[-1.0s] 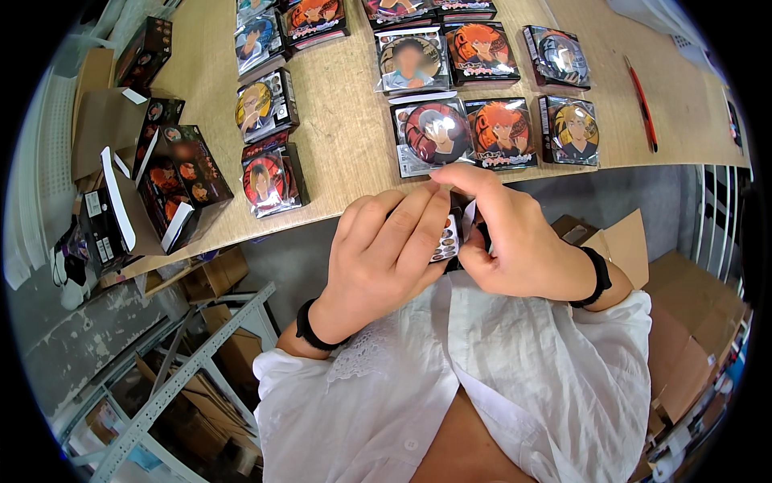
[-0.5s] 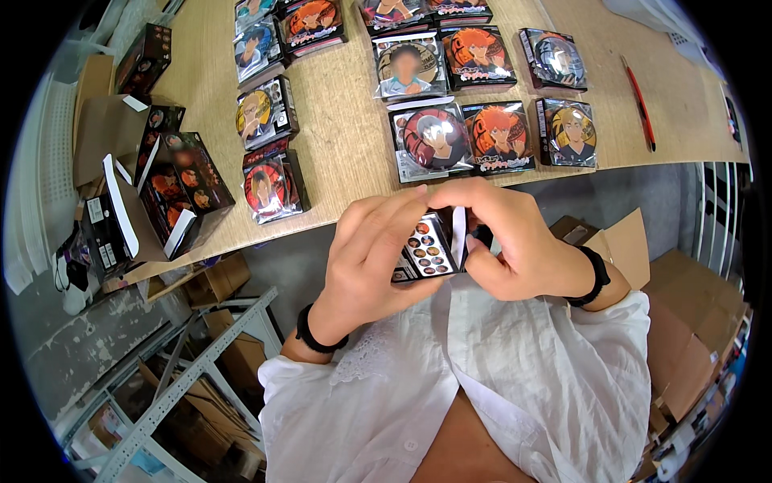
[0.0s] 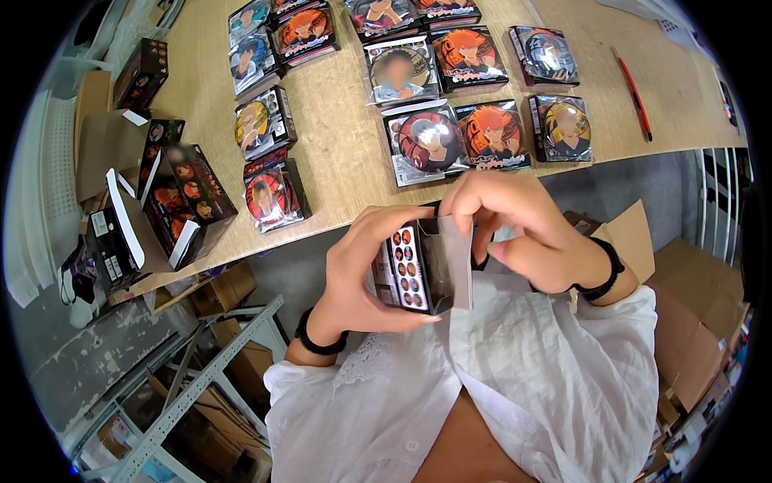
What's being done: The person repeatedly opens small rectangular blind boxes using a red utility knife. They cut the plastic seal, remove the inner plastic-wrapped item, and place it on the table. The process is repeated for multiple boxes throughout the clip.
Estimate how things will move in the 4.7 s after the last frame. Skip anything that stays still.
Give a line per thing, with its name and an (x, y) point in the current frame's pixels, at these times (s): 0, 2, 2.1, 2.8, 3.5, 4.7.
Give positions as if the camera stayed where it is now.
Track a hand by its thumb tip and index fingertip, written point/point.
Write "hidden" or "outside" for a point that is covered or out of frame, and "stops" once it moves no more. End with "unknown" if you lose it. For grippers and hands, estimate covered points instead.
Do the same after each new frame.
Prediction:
small black and orange blind box: (413, 266) (392, 254) (392, 254) (396, 246) stops
plastic-wrapped yellow character badge: hidden (453, 233) (454, 232) (445, 226) (422, 227) hidden
left hand: (433, 310)/(422, 212) (426, 285)/(394, 206) (425, 282)/(392, 206) (418, 260)/(378, 202) (414, 258)/(378, 201) (428, 263)/(376, 198)
right hand: (482, 246)/(472, 230) (494, 204)/(484, 207) (497, 203)/(484, 207) (500, 242)/(471, 208) (451, 231)/(440, 201) (446, 234)/(423, 214)

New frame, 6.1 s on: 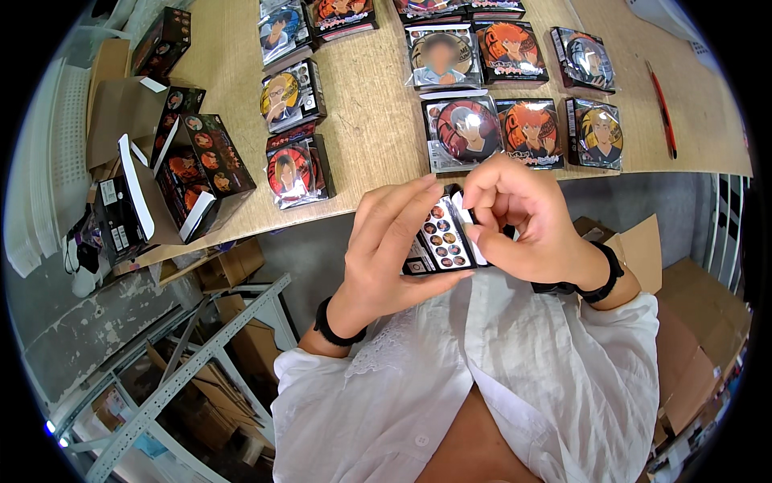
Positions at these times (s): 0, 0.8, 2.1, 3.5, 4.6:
small black and orange blind box: (442, 235) (412, 220) (350, 87) (357, 70) (354, 70)
left hand: (460, 263)/(438, 190) (449, 249)/(405, 172) (304, 232)/(268, 208) (201, 233)/(188, 219) (191, 189)/(176, 205)
right hand: (474, 232)/(467, 204) (439, 226)/(434, 146) (395, 95)/(371, 75) (397, 86)/(357, 63) (677, 138)/(682, 129)

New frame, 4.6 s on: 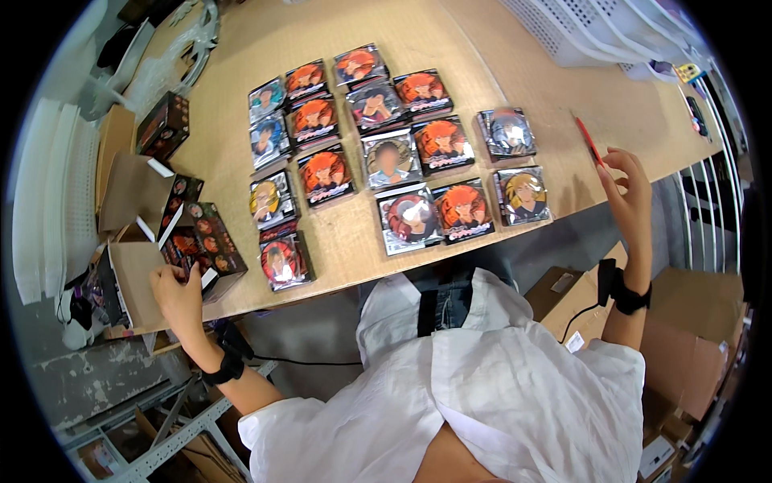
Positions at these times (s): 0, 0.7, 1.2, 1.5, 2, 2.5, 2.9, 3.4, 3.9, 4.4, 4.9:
small black and orange blind box: hidden (187, 282) (419, 287) (410, 275) (396, 273) (358, 288) (361, 299) (369, 303) (378, 314) (350, 314) (355, 306)
red utility knife: (590, 142) (605, 131) (463, 185) (442, 189) (408, 210) (436, 292) (418, 295) (413, 295) (412, 269) (582, 122) (580, 140)
left hand: (193, 267)/(179, 278) (162, 308)/(156, 291) (395, 272)/(387, 262) (352, 248)/(386, 215) (453, 325)/(392, 216) (382, 305)/(345, 244) (394, 330)/(354, 255) (392, 335)/(366, 262) (396, 346)/(380, 273) (382, 361)/(360, 272) (386, 343)/(365, 266)
right hand: (605, 167)/(609, 157) (614, 157)/(616, 154) (476, 225)/(458, 205) (431, 231)/(437, 208) (418, 244)/(426, 211) (485, 272)/(456, 260) (471, 286)/(435, 270) (474, 281)/(434, 272) (473, 257)/(435, 243) (598, 131)/(594, 114) (593, 146)/(600, 120)

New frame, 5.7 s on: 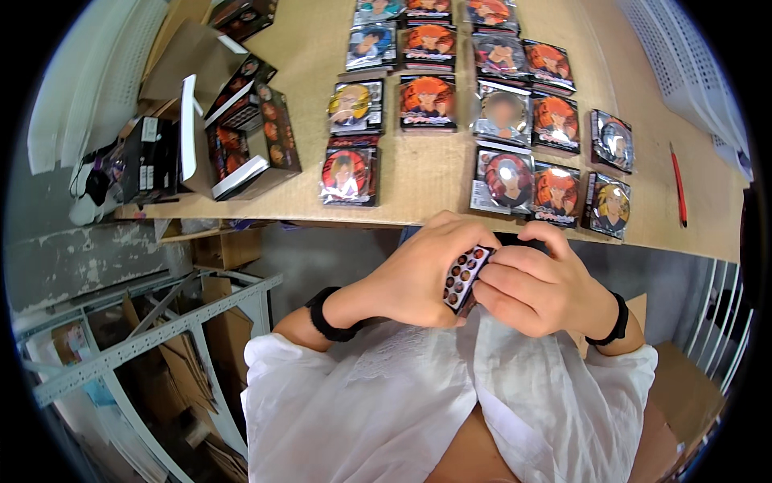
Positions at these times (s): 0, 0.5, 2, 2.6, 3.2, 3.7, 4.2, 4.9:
small black and orange blind box: (466, 279) (464, 286) (449, 256) (448, 263) (464, 280) (453, 300) (453, 298) (449, 314)
plastic-wrapped dark character badge: hidden hidden (481, 253) (492, 247) (459, 254) (451, 266) (452, 267) (467, 292)
left hand: (462, 314)/(492, 255) (457, 314)/(487, 260) (451, 268)/(467, 208) (451, 287)/(477, 214) (433, 299)/(464, 269) (420, 355)/(478, 254) (420, 353)/(478, 251) (408, 363)/(480, 279)
right hand: (495, 293)/(487, 288) (485, 292)/(484, 289) (532, 289)/(492, 264) (510, 267)/(513, 243) (480, 238)/(458, 211) (475, 238)/(457, 222) (481, 263)/(464, 237) (480, 287)/(477, 271)

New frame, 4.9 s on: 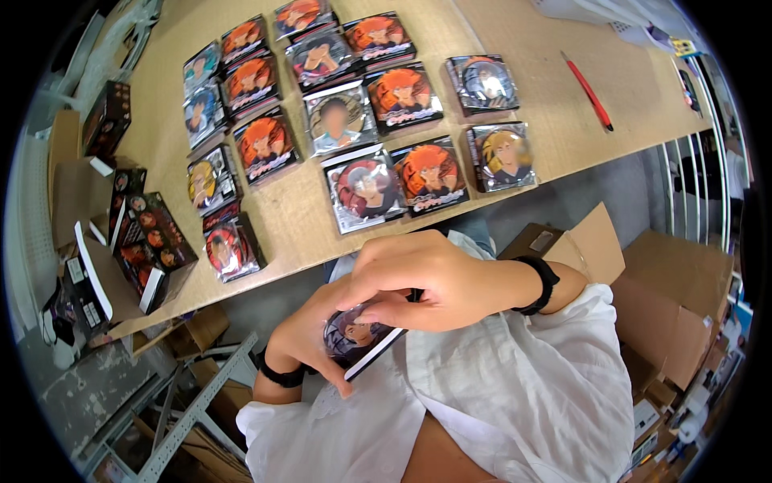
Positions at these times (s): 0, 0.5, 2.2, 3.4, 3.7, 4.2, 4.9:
small black and orange blind box: (365, 344) (354, 332) (360, 323) (364, 342) (431, 319) (545, 88) (532, 80)
left hand: (344, 404)/(388, 295) (343, 395)/(385, 290) (396, 377)/(377, 272) (365, 380)/(410, 305) (341, 352)/(419, 269) (224, 341)/(307, 299) (157, 326)/(165, 300)
right hand: (372, 318)/(354, 308) (389, 331)/(392, 333) (397, 313)/(387, 304) (401, 347)/(376, 323) (462, 311)/(438, 282) (547, 64)/(537, 61) (593, 87)/(585, 68)

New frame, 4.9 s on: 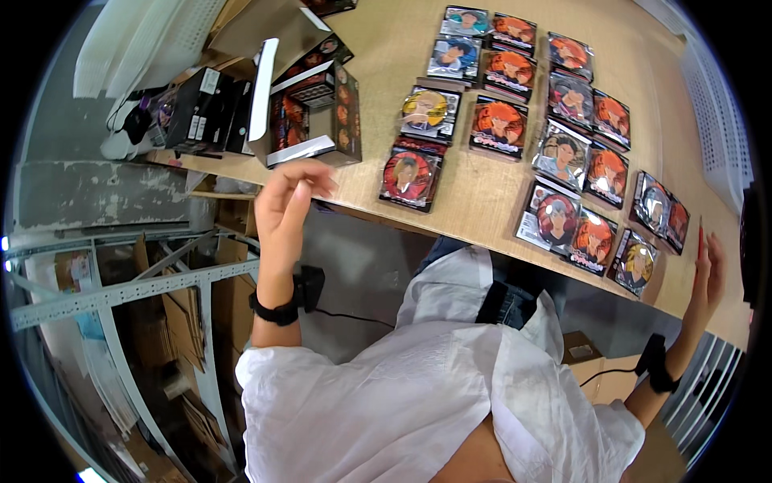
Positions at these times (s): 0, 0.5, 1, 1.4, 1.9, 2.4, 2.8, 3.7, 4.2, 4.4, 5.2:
small black and orange blind box: hidden hidden hidden hidden (296, 83) (451, 248) (493, 302) (455, 262) (461, 273) (466, 277) (483, 274)
red utility knife: (701, 239) (701, 239) (701, 239) (701, 239) (701, 239) (701, 239) (701, 239) (701, 256) (710, 279) (701, 292) (562, 300)
open black display carton: (306, 114) (306, 114) (306, 114) (306, 114) (327, 114) (317, 116) stops
left hand: (297, 184)/(319, 169) (304, 110)/(306, 86) (314, 106)/(309, 78) (312, 108)/(312, 86) (281, 104)/(275, 81) (428, 256)/(416, 218) (481, 344)/(519, 249) (434, 302)/(490, 237) (453, 333)/(484, 239) (456, 337)/(485, 240) (484, 324)/(515, 243)
right hand: (705, 256)/(708, 238) (691, 294)/(692, 278) (681, 313)/(682, 299) (676, 317)/(679, 304) (670, 314)/(671, 302) (565, 321)/(575, 280) (505, 318)/(508, 291) (695, 279)/(700, 273) (698, 298)/(700, 282) (696, 308)/(695, 284) (589, 308)/(582, 284)

